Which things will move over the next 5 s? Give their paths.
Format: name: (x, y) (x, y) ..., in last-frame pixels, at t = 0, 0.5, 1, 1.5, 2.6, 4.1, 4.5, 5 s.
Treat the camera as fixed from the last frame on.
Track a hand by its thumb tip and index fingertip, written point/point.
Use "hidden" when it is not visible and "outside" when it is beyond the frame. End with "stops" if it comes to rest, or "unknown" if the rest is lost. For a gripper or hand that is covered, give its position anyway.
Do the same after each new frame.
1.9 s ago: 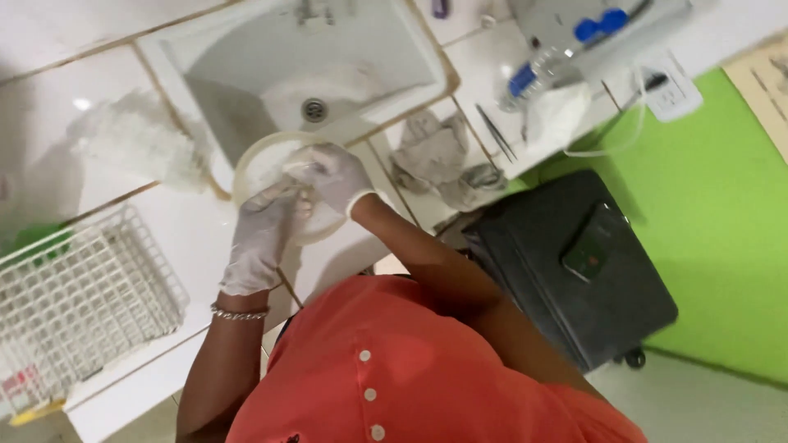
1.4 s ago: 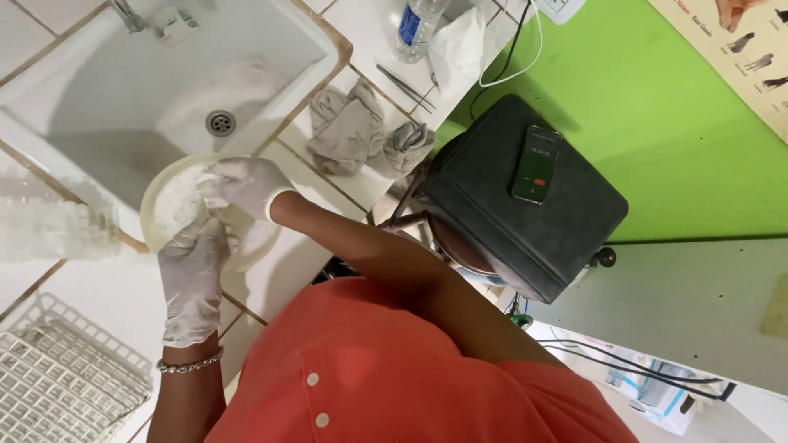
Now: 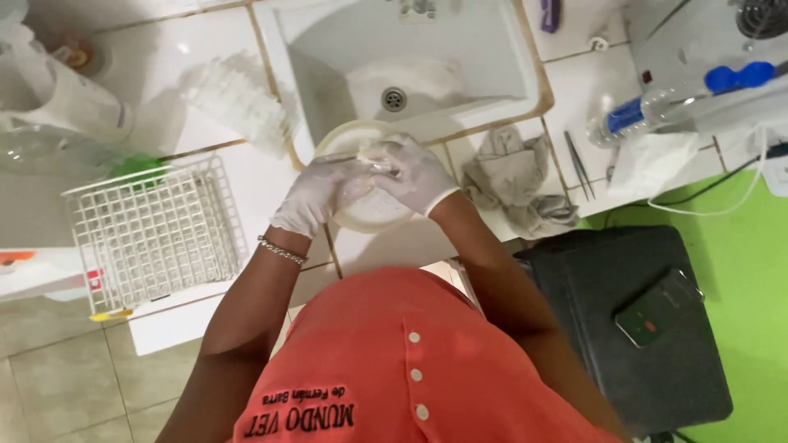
small clear test tube: (373, 165) (357, 154) (367, 156) (375, 161) hidden hidden hidden hidden
small white soapy cloth: (373, 155) (381, 161) (392, 158) (402, 159) hidden hidden hidden hidden
left hand: (372, 164)/(365, 155) (381, 161)/(377, 147) (376, 156)/(368, 145) (389, 162)/(383, 147) (364, 185)/(364, 178) (356, 169)/(352, 162) (368, 188)/(368, 185) (382, 203)/(373, 187)
right hand: (367, 184)/(369, 153) (375, 184)/(382, 161) (388, 164)/(404, 164) (398, 166)/(397, 165) (377, 177)/(380, 166) (378, 186)/(392, 184) (388, 181)/(394, 185) (381, 167)/(386, 158)

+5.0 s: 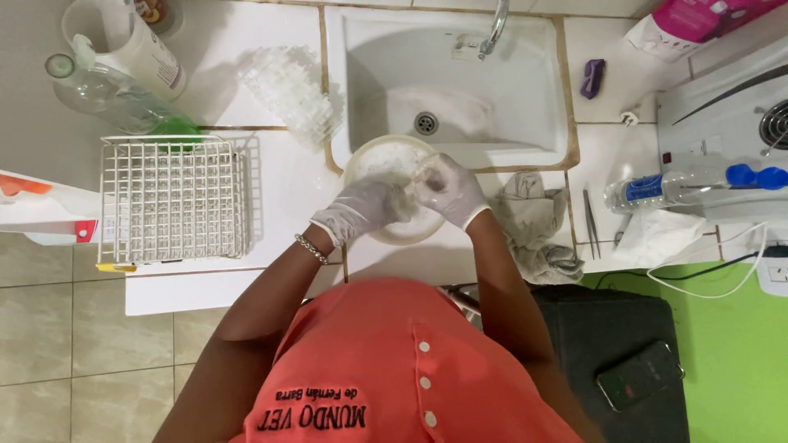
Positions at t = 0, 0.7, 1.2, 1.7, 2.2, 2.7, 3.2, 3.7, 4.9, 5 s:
thin plunger with a black tip: hidden hidden hidden hidden (423, 167) (414, 161) (403, 160) (403, 155) (411, 174) (408, 193)
left hand: (404, 214)/(396, 197) (403, 170)/(405, 159) (385, 147)/(394, 133) (374, 149)/(384, 128) (360, 135)/(364, 114) (367, 130)/(368, 115) (373, 141)/(377, 129) (392, 151)/(386, 139) (367, 129)/(361, 113) (363, 129)/(355, 114)
right hand: (413, 180)/(420, 172) (396, 221)/(407, 212) (424, 202)/(432, 205) (419, 205)/(413, 199) (436, 174)/(437, 171) (432, 170)/(431, 167) (413, 168)/(419, 166) (416, 170)/(423, 167) (428, 188)/(434, 185) (430, 201)/(435, 196)

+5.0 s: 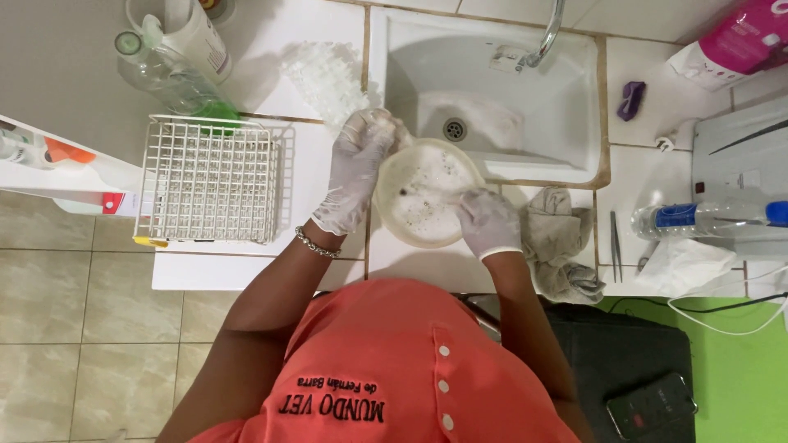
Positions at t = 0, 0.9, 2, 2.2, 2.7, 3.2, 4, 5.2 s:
small clear test tube: (390, 137) hidden (410, 175) hidden hidden hidden hidden (419, 164)
small white soapy cloth: hidden (434, 184) (431, 183) (422, 186) (398, 120) (368, 88) (364, 88) hidden
left hand: (398, 128)/(392, 113) (421, 180)/(427, 171) (406, 181)/(408, 174) (394, 176)/(392, 166) (329, 95)/(319, 87) (327, 102)/(317, 92) (326, 115)/(318, 113) (430, 186)/(433, 179)
right hand: (452, 206)/(458, 201) (427, 172)/(434, 165) (431, 193)/(428, 187) (428, 198)/(434, 204) (398, 128)/(404, 133) (365, 99)/(362, 90) (358, 94)/(359, 89) (444, 207)/(449, 206)

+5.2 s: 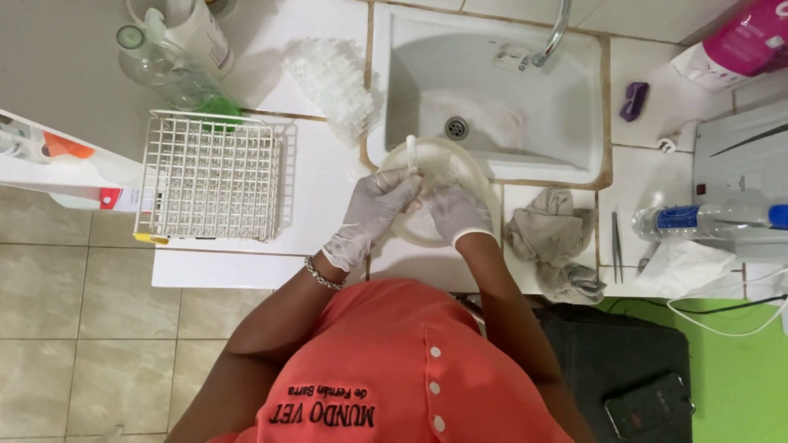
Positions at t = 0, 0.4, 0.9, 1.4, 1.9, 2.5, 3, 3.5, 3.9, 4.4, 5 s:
small clear test tube: (411, 156) (433, 167) (426, 172) (430, 170) (431, 168) (432, 175) hidden hidden hidden hidden hidden
small white soapy cloth: hidden (451, 176) (446, 176) (453, 169) (445, 180) (445, 186) (445, 193) (436, 199) (432, 198) (431, 198) hidden
left hand: (422, 178)/(425, 172) (422, 187)/(423, 177) (428, 184)/(428, 170) (432, 181)/(433, 167) (428, 184)/(430, 171) (427, 187)/(430, 177) (355, 123)/(352, 107) (351, 119)/(350, 106) (369, 145)/(365, 99) (371, 148)/(383, 100) (374, 157)/(375, 99)
right hand: (437, 200)/(442, 200) (446, 175)/(455, 168) (431, 173)/(446, 168) (440, 167)/(451, 167) (432, 174)/(443, 172) (431, 182)/(443, 179) (436, 200)/(446, 203) (431, 206)/(443, 208) (426, 202)/(437, 197) (421, 202)/(433, 199) (419, 208)/(427, 202)

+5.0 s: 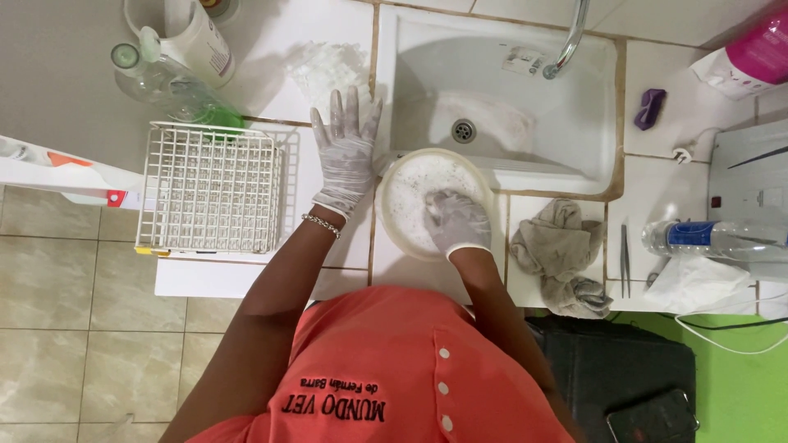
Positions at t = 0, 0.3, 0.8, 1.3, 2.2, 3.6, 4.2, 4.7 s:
thin plunger with a black tip: hidden hidden hidden hidden hidden (486, 173) (464, 167) (471, 164)
left hand: (380, 157)/(381, 98) (382, 159)/(374, 103) (428, 200)/(426, 198) (434, 200)/(429, 208) (435, 202)/(430, 197) (413, 159)/(405, 147) (424, 171)/(418, 153) (431, 172)/(423, 148)
right hand: (424, 211)/(432, 204) (429, 217)/(438, 198) (458, 188)/(473, 187) (460, 188)/(471, 186) (455, 191)/(468, 166) (535, 175)/(540, 159) (512, 171)/(517, 154) (513, 172)/(520, 156)

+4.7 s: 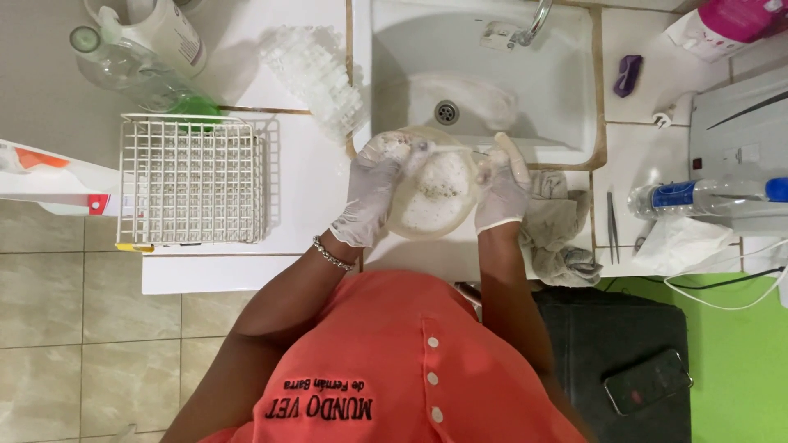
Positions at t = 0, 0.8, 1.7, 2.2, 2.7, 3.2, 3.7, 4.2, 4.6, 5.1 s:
small white soapy cloth: hidden hidden (436, 178) (431, 158) (441, 144) (451, 140) hidden hidden hidden hidden
small clear test tube: (406, 145) (399, 142) (394, 134) (395, 139) (423, 157) (438, 159) (454, 141) (423, 152) (435, 145) (435, 159)
left hand: (411, 159)/(402, 136) (400, 170)/(391, 143) (403, 133)/(396, 118) (405, 157)/(409, 145) (423, 176)/(430, 161) (421, 179)/(434, 163) (423, 174)/(432, 162) (425, 158)/(435, 154) (414, 148)/(416, 139) (413, 162)/(417, 155)
right hand: (494, 154)/(500, 138) (482, 151)/(488, 132) (438, 186)/(450, 180) (439, 148)/(436, 144) (446, 140)/(447, 137) (438, 134)/(440, 131) (431, 150)/(433, 143) (429, 171)/(436, 165) (439, 166)/(443, 152) (427, 172)/(449, 157)

